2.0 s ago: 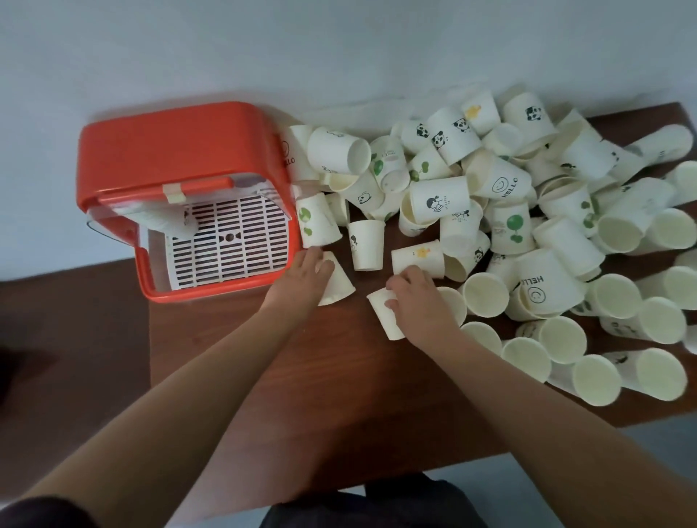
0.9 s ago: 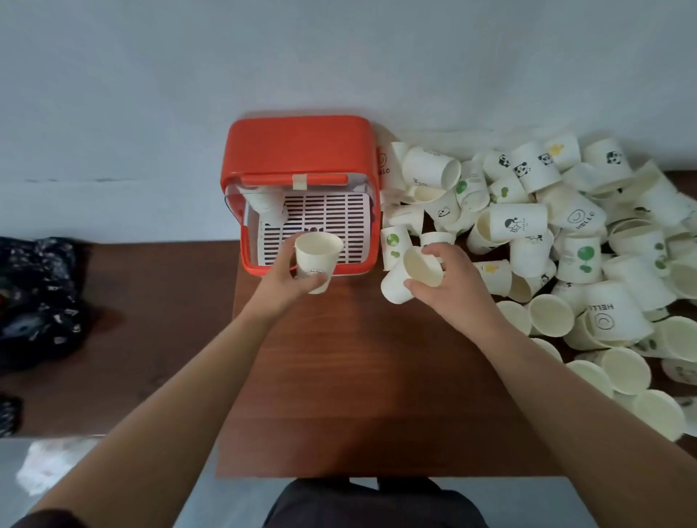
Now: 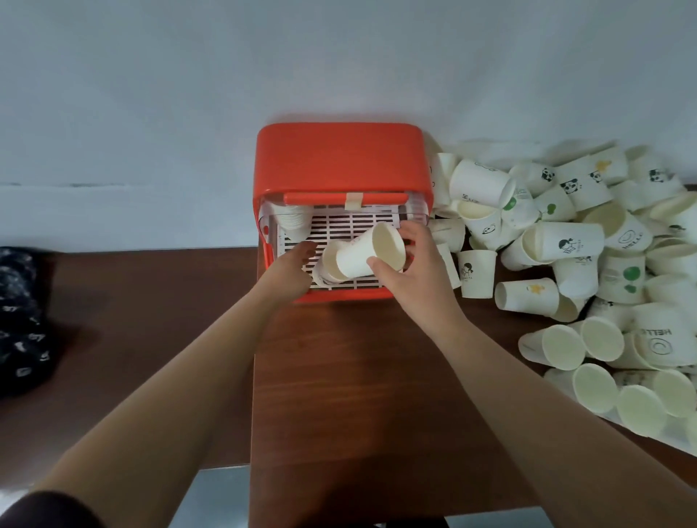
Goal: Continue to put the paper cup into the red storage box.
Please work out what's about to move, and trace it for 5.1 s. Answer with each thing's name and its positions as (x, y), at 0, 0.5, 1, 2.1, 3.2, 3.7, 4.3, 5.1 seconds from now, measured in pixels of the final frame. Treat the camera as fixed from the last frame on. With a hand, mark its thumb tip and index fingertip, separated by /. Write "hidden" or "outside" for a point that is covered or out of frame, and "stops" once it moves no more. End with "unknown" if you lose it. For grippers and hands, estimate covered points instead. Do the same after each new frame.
white paper cup: (370, 251) (336, 244) (333, 261) (330, 267) (330, 267) (330, 267) hidden hidden
paper cup with black print: (553, 346) (553, 346) (553, 346) (553, 346) (545, 346) (445, 321) (321, 255) hidden
paper cup with green dots: (586, 386) (586, 386) (586, 386) (586, 386) (580, 386) (538, 349) (399, 282) (329, 268)
left hand: (299, 280)/(312, 245) (300, 264)/(310, 245) (314, 249)/(321, 247) (353, 295)/(352, 282) (558, 375)/(547, 341) (464, 348)/(443, 299) (337, 272)/(313, 225) (324, 279)/(321, 250)
right hand: (369, 260)/(396, 224) (326, 262)/(345, 215) (331, 282)/(342, 232) (419, 320)/(429, 289) (584, 414)/(604, 376) (538, 373)/(556, 322) (388, 296)/(414, 253) (325, 287)/(336, 239)

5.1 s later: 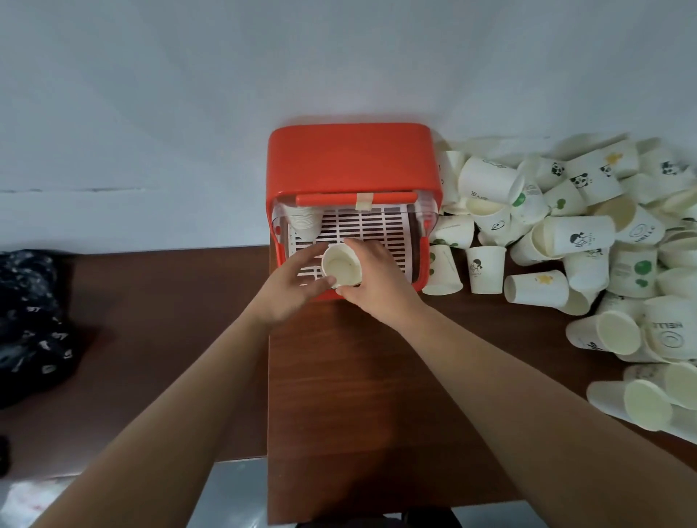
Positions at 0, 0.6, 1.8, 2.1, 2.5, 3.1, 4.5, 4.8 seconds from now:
paper cup with green leaf print: (441, 270) (441, 270) (466, 306) (412, 272) (322, 251) (334, 270) hidden hidden
paper cup with cartoon girl: (486, 269) (486, 269) (493, 274) (483, 279) (425, 277) (365, 262) (335, 263) (335, 263)
left hand: (336, 277)/(333, 249) (347, 278)/(347, 260) (468, 332)/(471, 287) (433, 286)/(403, 247) (339, 263)/(307, 226) (334, 263)/(323, 239) (427, 295)/(432, 286) (523, 300)/(509, 274)
right hand: (337, 285)/(347, 238) (404, 292)/(407, 262) (497, 288)/(513, 279) (493, 294)/(501, 266) (431, 292)/(445, 257) (367, 280)/(380, 242) (522, 311)/(527, 294) (595, 309)/(600, 289)

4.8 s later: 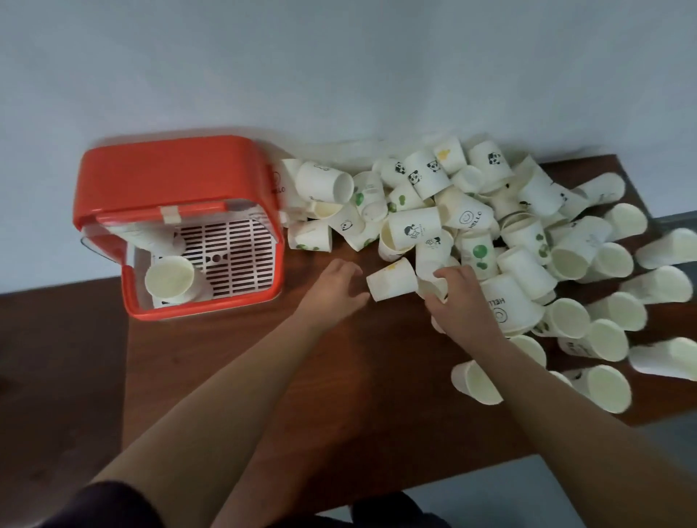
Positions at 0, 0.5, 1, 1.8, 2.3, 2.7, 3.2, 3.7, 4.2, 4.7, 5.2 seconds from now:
paper cup with yellow star: (392, 280) (394, 287) (337, 287) (118, 266) (172, 278) (169, 280) hidden hidden hidden hidden hidden
paper cup with cartoon girl: (414, 226) (414, 226) (396, 228) (245, 284) (223, 289) (193, 260) (158, 260) (171, 276) stops
paper cup with cat drawing: (323, 183) (323, 183) (323, 183) (323, 183) (323, 183) (323, 183) (323, 183) (323, 183) (323, 183) (323, 185) (337, 169)
left hand: (367, 295)/(359, 271) (398, 304)/(382, 271) (347, 288)/(315, 250) (140, 281)/(99, 245) (193, 295)/(168, 252) (166, 286)/(156, 255) (145, 267)/(143, 241) (159, 286)/(156, 255) (166, 303)/(166, 290) (321, 223)/(319, 186) (355, 191)/(339, 146)
right hand: (428, 295)/(436, 276) (432, 261)/(441, 226) (422, 254)/(408, 221) (238, 292)/(258, 236) (215, 291)/(244, 245) (185, 270)/(210, 223) (151, 283)/(165, 236) (179, 293)/(181, 256) (252, 300)/(266, 274) (406, 243)/(415, 220) (423, 181)/(442, 165)

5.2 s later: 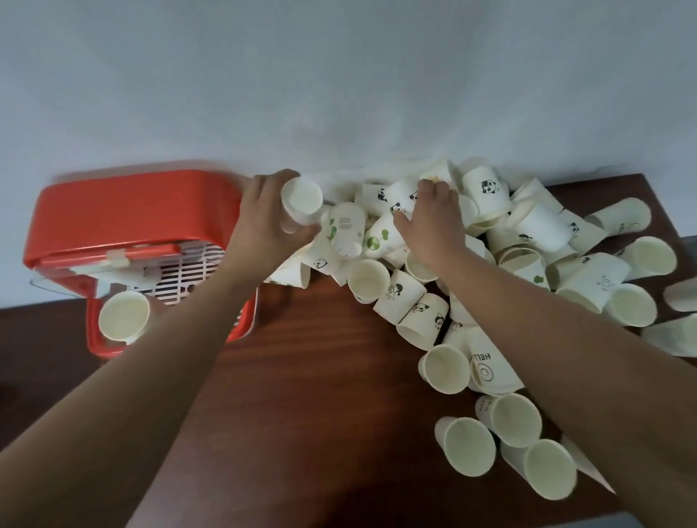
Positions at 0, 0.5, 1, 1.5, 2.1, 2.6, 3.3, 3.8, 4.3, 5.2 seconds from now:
paper cup with cat drawing: (301, 202) (255, 243) (176, 340) (43, 310) (121, 317) (62, 320) hidden hidden hidden hidden
paper cup with panda print: (404, 198) (375, 196) (230, 320) (148, 332) (174, 336) (117, 354) (102, 316) (122, 313) stops
left hand: (316, 230)/(297, 180) (257, 250)/(234, 248) (173, 359)/(152, 314) (67, 334)/(19, 293) (133, 345)/(103, 297) (85, 375)/(98, 319) (58, 314)/(88, 298) (88, 328)/(96, 298) (106, 385)/(113, 380) (455, 410)/(440, 342)
right hand: (402, 213)/(425, 194) (366, 212)/(390, 180) (212, 319)/(227, 289) (119, 331)/(164, 288) (150, 332)/(188, 308) (90, 345)/(115, 323) (81, 344)/(97, 286) (105, 343)/(125, 285) (246, 394)/(267, 352) (456, 494)/(475, 426)

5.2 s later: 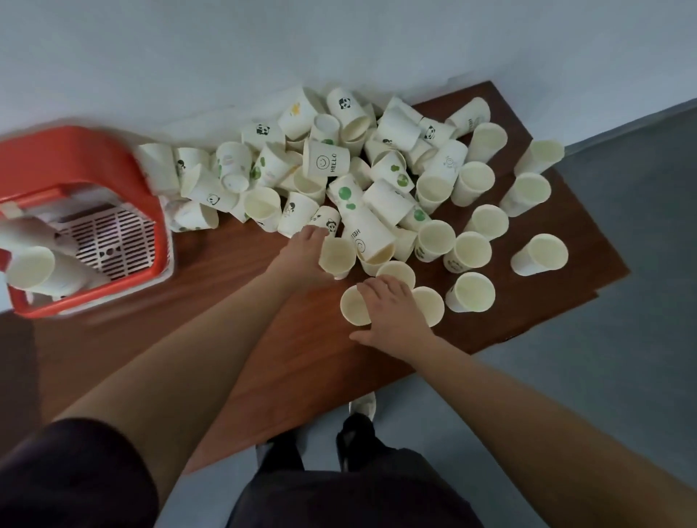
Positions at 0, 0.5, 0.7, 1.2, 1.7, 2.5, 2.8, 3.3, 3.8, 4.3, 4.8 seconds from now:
white paper cup with small print: (337, 257) (329, 256) (304, 265) (192, 284) outside (14, 281) hidden hidden hidden hidden hidden
white paper cup with small print: (357, 305) (352, 303) (346, 308) (284, 280) (83, 262) (2, 259) (27, 268) (42, 265) stops
left hand: (342, 280)/(325, 235) (338, 274)/(325, 233) (314, 280)/(300, 240) (209, 296)/(175, 259) outside outside outside/(9, 259) (10, 274)/(23, 255) (100, 296)/(108, 293) (206, 191)/(183, 162) (205, 201)/(194, 179)
right hand: (352, 340)/(362, 291) (355, 326)/(360, 292) (354, 334)/(352, 293) (279, 301)/(287, 251) (74, 287)/(86, 224) outside/(2, 230) (14, 290)/(22, 238) (22, 286)/(36, 239) (196, 243)/(210, 221) (244, 220)/(259, 184) (249, 220)/(262, 189)

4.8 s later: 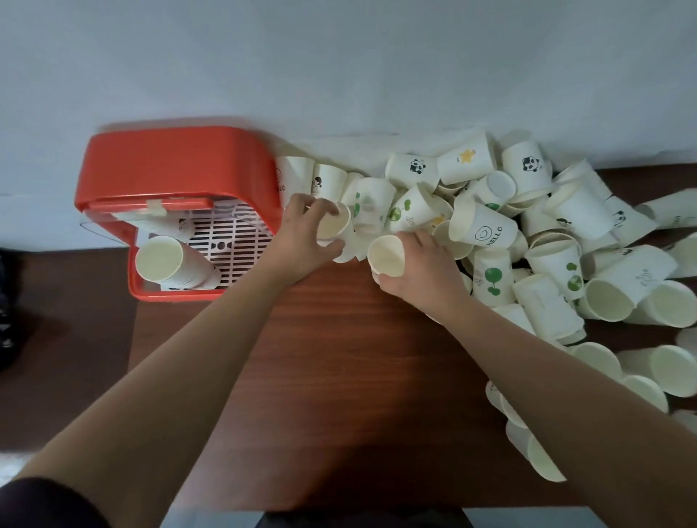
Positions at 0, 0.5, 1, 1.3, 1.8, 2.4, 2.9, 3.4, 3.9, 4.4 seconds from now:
paper cup with line drawing: (333, 223) (137, 244) (155, 265) (162, 263) hidden hidden hidden hidden hidden hidden
paper cup with cartoon girl: (387, 258) (305, 253) (235, 268) (177, 247) (171, 261) (159, 258) (159, 258) (159, 258) (159, 258) hidden
paper cup with green print and text: (369, 204) (369, 204) (369, 204) (369, 204) (369, 204) (369, 204) (369, 204) (373, 198) (202, 261) (123, 248)
paper cup with green leaf print: (413, 208) (413, 208) (413, 208) (413, 208) (413, 208) (413, 208) (413, 208) (404, 212) (325, 265) (235, 275)
left hand: (339, 243)/(335, 214) (145, 269)/(117, 207) (165, 288)/(147, 235) (166, 296)/(139, 234) (133, 267)/(149, 246) (121, 288)/(128, 279) (341, 225)/(331, 205) (383, 201)/(360, 177) (205, 267)/(187, 230) (139, 264)/(110, 221)
right hand: (378, 277)/(400, 241) (284, 275)/(315, 233) (201, 289)/(236, 243) (149, 264)/(175, 235) (150, 285)/(165, 233) (226, 290)/(245, 264) (404, 237)/(428, 212) (415, 214)/(418, 216) (326, 264)/(330, 260) (226, 274)/(241, 249)

